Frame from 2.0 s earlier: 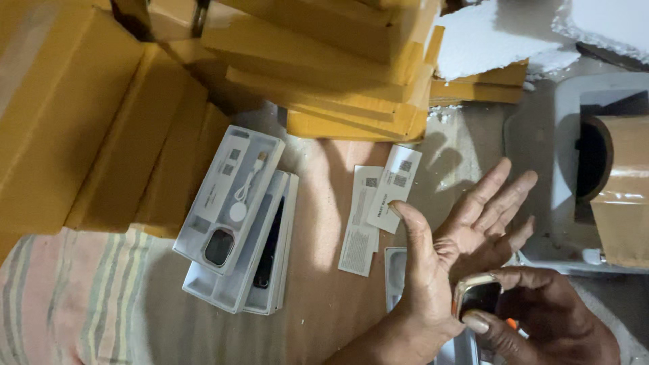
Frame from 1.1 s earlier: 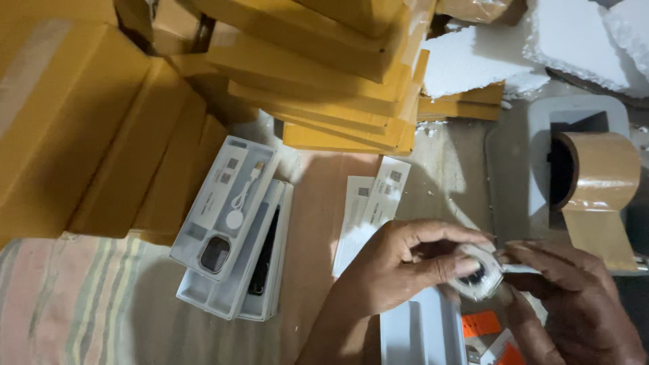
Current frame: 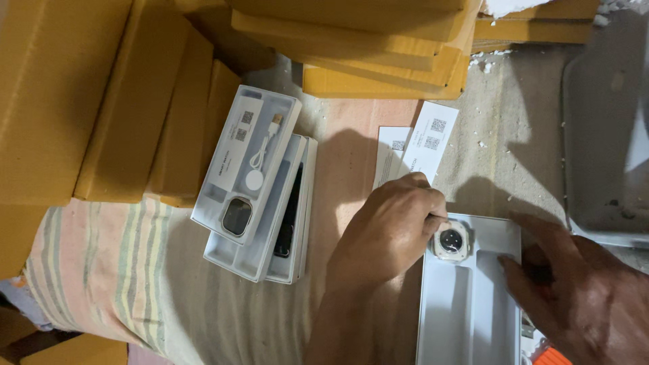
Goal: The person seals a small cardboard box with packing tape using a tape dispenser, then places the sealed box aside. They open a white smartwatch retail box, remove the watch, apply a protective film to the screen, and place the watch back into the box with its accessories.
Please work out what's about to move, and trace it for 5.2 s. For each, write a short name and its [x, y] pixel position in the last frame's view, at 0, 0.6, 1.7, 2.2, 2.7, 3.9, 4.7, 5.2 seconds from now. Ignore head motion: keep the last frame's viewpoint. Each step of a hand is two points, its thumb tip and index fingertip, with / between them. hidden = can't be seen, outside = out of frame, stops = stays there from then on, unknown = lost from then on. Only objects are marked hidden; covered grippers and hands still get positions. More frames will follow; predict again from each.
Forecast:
white watch box tray: [471, 296] [474, 294] [494, 341] stops
left hand: [438, 224]/[432, 225] [442, 245]/[428, 212] [476, 231]/[447, 217] outside outside outside outside outside
right hand: [508, 268]/[521, 218] [516, 267]/[528, 218] outside outside outside outside outside outside

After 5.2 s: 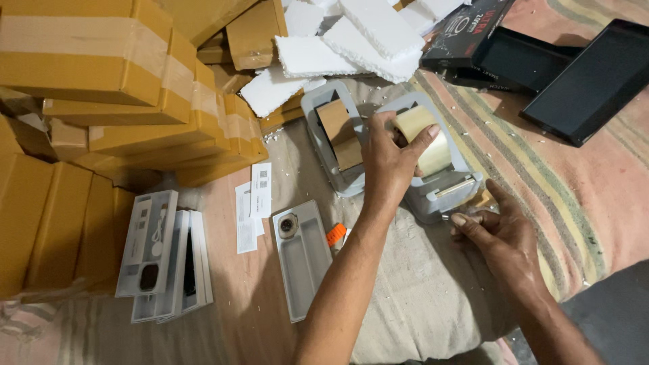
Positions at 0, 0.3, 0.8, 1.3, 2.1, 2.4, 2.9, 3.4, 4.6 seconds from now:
strip of clear tape: [453, 208] [454, 208] [454, 208] [451, 209] [448, 205] [449, 206] [438, 227] [443, 269] [315, 211]
left hand: [435, 127]/[400, 116] [436, 126]/[400, 104] [433, 149]/[431, 135] [457, 177]/[430, 130] [454, 178]/[431, 133] [453, 175]/[431, 130] [451, 172]/[430, 129] [331, 214]/[327, 202] [292, 216]/[301, 213]
right hand: [460, 221]/[493, 187] [464, 223]/[492, 186] [459, 221]/[488, 187] [459, 222]/[488, 185] [452, 217]/[482, 181] [452, 216]/[479, 183] [446, 233]/[490, 195] [450, 265]/[487, 221] [320, 209]/[323, 165]

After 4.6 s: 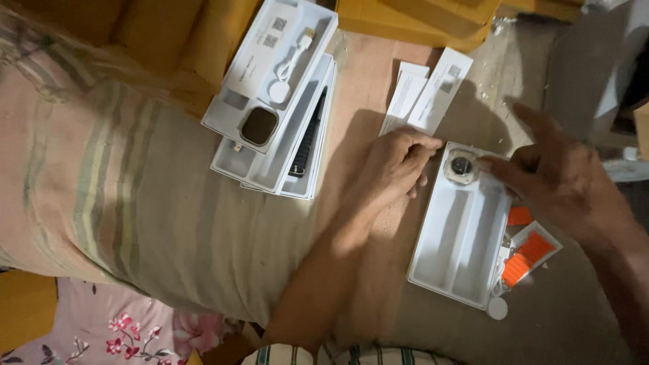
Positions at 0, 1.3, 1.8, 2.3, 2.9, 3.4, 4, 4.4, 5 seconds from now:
white watch box tray: [463, 224] [463, 224] [463, 224] [463, 224] [463, 224] [463, 224] [462, 223] [466, 225] [476, 231]
left hand: [431, 146]/[437, 148] [433, 148]/[442, 147] [453, 162]/[445, 142] [453, 161]/[443, 150] [452, 152]/[440, 155] [447, 152]/[444, 148] [441, 152]/[446, 144] [458, 186]/[450, 146] [488, 194]/[458, 156]
right hand: [488, 166]/[524, 110] [465, 168]/[514, 122] [486, 135]/[499, 124] [504, 152]/[506, 122] [481, 171]/[505, 127] [493, 162]/[499, 121] [509, 160]/[513, 116] [509, 160]/[517, 116] [483, 146]/[496, 108]

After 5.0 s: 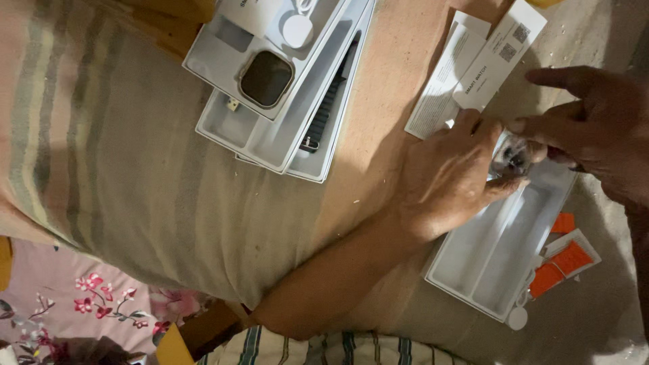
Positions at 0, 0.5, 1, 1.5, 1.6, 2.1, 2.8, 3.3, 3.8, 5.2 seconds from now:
white watch box tray: [501, 228] [500, 225] [494, 224] [491, 225] [491, 225] [491, 225] [491, 225] [488, 227] [479, 227] [474, 228]
strip of clear tape: [512, 144] [524, 146] [525, 151] [518, 152] [519, 152] [514, 152] [515, 152] [510, 153] [502, 157] [496, 159]
left hand: [520, 187]/[493, 137] [528, 185]/[499, 131] [483, 178]/[492, 131] [464, 156]/[483, 131] [463, 156]/[483, 130] [468, 147]/[480, 127] [506, 143]/[475, 136] [497, 135]/[468, 130] [488, 132]/[467, 140] [465, 177]/[494, 131]
right hand: [523, 129]/[545, 84] [562, 131]/[569, 79] [569, 142]/[573, 86] [554, 137]/[564, 86] [553, 136]/[560, 84] [546, 138]/[559, 91] [531, 134]/[549, 84] [533, 146]/[547, 97] [523, 150]/[555, 111] [503, 159]/[556, 106]

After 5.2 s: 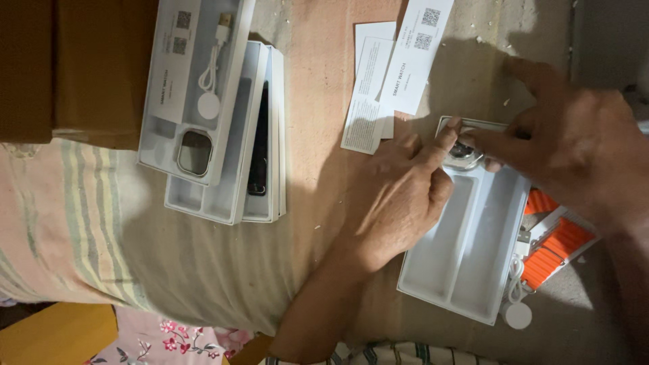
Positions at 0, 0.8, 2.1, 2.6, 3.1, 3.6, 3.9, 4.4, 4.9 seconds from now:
white watch box tray: [467, 221] [467, 231] [474, 217] [476, 214] [458, 213] [454, 208] [457, 209] [465, 202] [465, 201]
left hand: [439, 170]/[453, 117] [441, 184]/[445, 124] [447, 182]/[452, 118] [487, 165]/[465, 102] [485, 170]/[470, 106] [471, 173]/[449, 99] [464, 173]/[428, 94] [425, 190]/[417, 159] [432, 182]/[423, 153]
right hand: [477, 140]/[524, 65] [428, 228]/[458, 133] [448, 242]/[513, 137] [578, 191]/[568, 180] [555, 182]/[543, 173] [545, 182]/[541, 169] [549, 178]/[547, 162] [449, 210]/[449, 150] [463, 183]/[541, 101]

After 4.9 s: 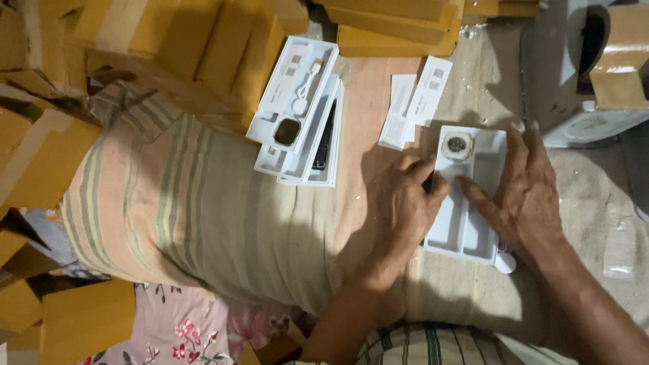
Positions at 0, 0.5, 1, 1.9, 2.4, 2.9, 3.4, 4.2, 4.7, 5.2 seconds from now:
left hand: [440, 178]/[434, 159] [450, 173]/[446, 157] [445, 167]/[448, 144] [460, 164]/[457, 133] [463, 156]/[452, 130] [454, 162]/[458, 140] [411, 137]/[421, 128] [482, 164]/[466, 127] [511, 161]/[486, 113] [504, 134]/[487, 99]
right hand: [463, 186]/[511, 127] [476, 182]/[490, 195] [485, 185]/[495, 185] [475, 187]/[487, 186] [475, 189]/[489, 191] [474, 194]/[488, 192] [423, 172]/[442, 129] [454, 249]/[520, 188] [447, 259]/[502, 206] [448, 253]/[499, 198]

